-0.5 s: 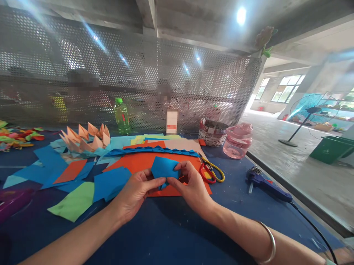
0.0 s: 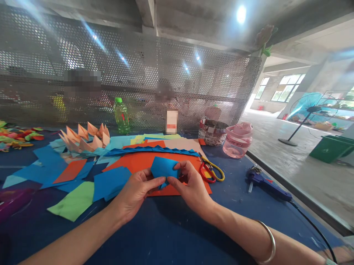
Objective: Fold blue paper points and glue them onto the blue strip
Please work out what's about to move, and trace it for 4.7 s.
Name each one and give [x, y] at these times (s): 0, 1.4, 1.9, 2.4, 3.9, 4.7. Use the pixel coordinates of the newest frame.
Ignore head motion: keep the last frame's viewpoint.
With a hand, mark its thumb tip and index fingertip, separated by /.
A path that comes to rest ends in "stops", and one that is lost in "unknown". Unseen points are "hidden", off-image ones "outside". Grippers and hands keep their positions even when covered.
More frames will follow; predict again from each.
small folded blue paper: [165, 170] [171, 174] [174, 172] [175, 171] [168, 164] [164, 172]
left hand: [168, 178]/[167, 174] [170, 184]/[168, 178] [173, 184]/[169, 193] [172, 185]/[165, 196] [167, 177]/[161, 187] [162, 170]/[164, 171]
right hand: [170, 178]/[176, 170] [167, 181]/[177, 163] [171, 177]/[178, 162] [172, 176]/[178, 160] [175, 171]/[178, 162] [178, 176]/[173, 167]

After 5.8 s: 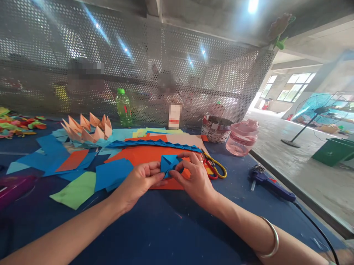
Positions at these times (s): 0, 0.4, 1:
right hand: [172, 171]/[177, 175] [173, 171]/[177, 175] [169, 174]/[180, 156]

